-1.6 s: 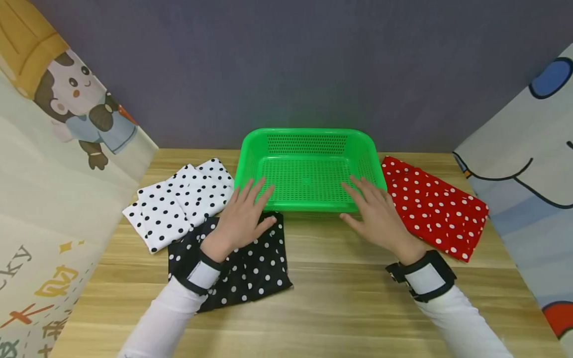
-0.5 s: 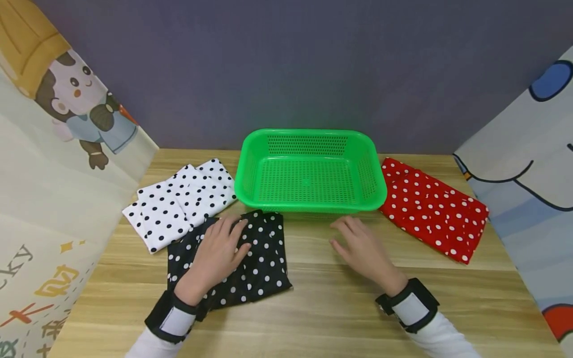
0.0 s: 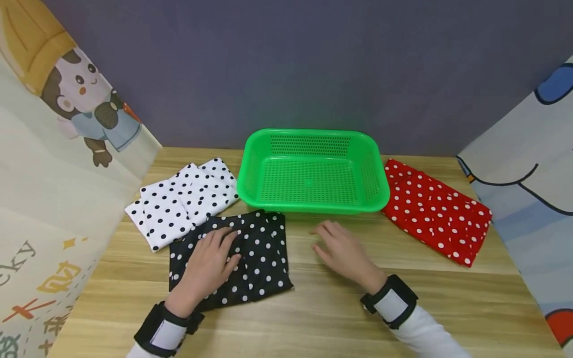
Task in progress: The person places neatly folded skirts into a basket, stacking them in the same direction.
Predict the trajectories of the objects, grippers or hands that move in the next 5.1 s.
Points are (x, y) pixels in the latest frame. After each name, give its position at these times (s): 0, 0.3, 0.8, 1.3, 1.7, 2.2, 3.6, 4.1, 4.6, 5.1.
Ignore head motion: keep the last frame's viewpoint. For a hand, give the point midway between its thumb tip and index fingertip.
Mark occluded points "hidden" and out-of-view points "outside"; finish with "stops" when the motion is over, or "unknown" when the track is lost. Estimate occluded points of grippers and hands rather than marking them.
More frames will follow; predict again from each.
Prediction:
black polka-dot skirt: (233, 260) (233, 260) (233, 259) (234, 261) (242, 263) (254, 265) (299, 264) (307, 262) stops
left hand: (237, 245) (228, 251) (211, 267) (208, 276) (216, 277) (227, 276) (271, 275) (280, 272) (275, 263) (264, 257)
right hand: (315, 241) (299, 246) (278, 256) (278, 261) (287, 265) (302, 265) (348, 269) (356, 268) (357, 261) (361, 252)

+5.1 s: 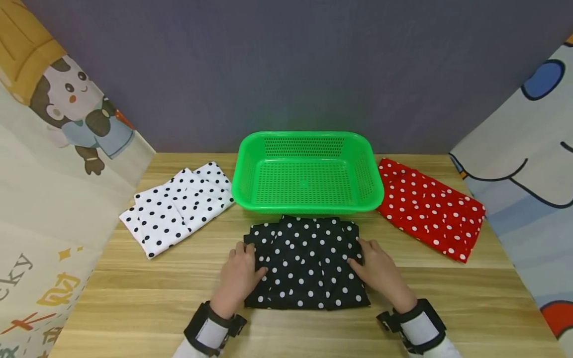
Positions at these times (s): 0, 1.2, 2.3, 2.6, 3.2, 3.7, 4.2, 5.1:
black polka-dot skirt: (305, 263) (308, 264) (311, 249) (311, 238) (311, 214) (312, 197) (312, 179) (307, 163)
left hand: (261, 260) (263, 262) (262, 254) (262, 241) (264, 217) (265, 197) (267, 177) (266, 160)
right hand: (358, 252) (356, 255) (364, 248) (363, 236) (363, 209) (362, 190) (361, 169) (353, 151)

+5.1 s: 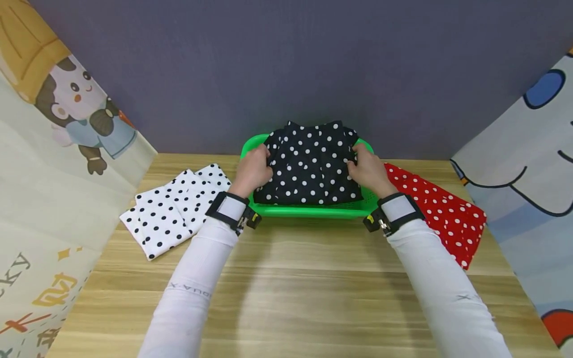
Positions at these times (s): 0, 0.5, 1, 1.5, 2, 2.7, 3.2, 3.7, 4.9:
black polka-dot skirt: (310, 165) (310, 170) (310, 176) (309, 181) (309, 182) (304, 184) stops
left hand: (268, 162) (272, 165) (275, 167) (274, 170) (275, 176) (279, 170) (277, 179) (273, 200) (272, 241)
right hand: (356, 154) (350, 158) (346, 166) (342, 168) (341, 170) (335, 171) (340, 177) (346, 205) (407, 216)

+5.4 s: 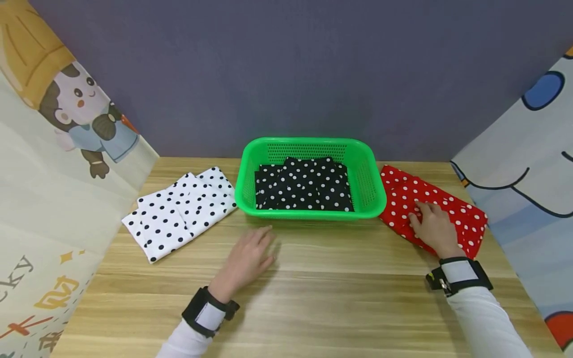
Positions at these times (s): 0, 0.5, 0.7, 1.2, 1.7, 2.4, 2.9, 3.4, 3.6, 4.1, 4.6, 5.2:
red polka-dot skirt: (433, 216) (433, 215) (433, 217) (433, 227) (434, 244) (432, 262) (419, 267) (397, 269) (388, 269) (367, 270) (355, 271) (335, 270)
left hand: (277, 248) (286, 254) (290, 256) (300, 262) (314, 264) (325, 267) (329, 270) (337, 272) (342, 274) (339, 281) (324, 282) (303, 282)
right hand: (420, 212) (422, 215) (422, 219) (425, 232) (430, 248) (431, 267) (419, 274) (397, 275) (387, 276) (366, 280) (362, 277) (377, 269)

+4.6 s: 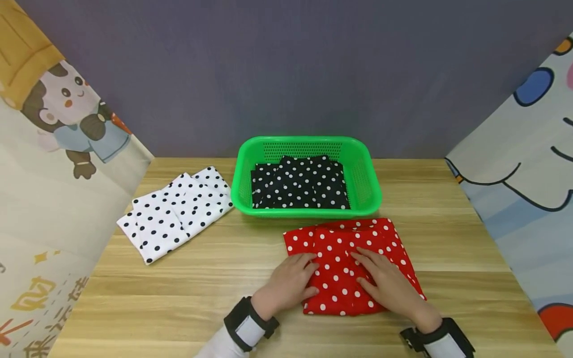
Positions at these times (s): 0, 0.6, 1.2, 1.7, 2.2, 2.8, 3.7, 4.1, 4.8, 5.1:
red polka-dot skirt: (352, 267) (332, 268) (316, 268) (306, 267) (303, 266) (302, 266) (303, 267) (304, 270) (307, 271) (308, 263)
left hand: (321, 280) (301, 280) (283, 277) (271, 275) (267, 271) (257, 257) (262, 259) (261, 262) (262, 268) (263, 262)
right hand: (359, 274) (374, 266) (358, 270) (346, 269) (346, 263) (351, 251) (349, 253) (349, 255) (357, 260) (359, 253)

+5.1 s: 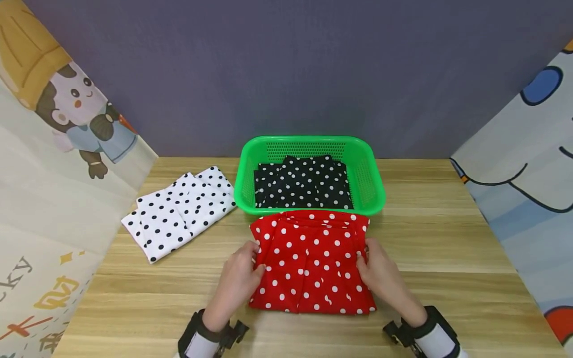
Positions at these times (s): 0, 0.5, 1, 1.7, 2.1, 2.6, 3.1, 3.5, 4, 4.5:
red polka-dot skirt: (311, 263) (310, 240) (310, 222) (311, 199) (311, 188) (312, 171) (313, 166) (311, 171) (309, 176) (308, 180)
left hand: (266, 261) (265, 237) (264, 216) (266, 191) (268, 179) (270, 165) (271, 164) (272, 166) stops
right hand: (363, 254) (362, 230) (360, 211) (359, 184) (359, 172) (359, 157) (356, 151) (352, 154) (348, 161) (343, 168)

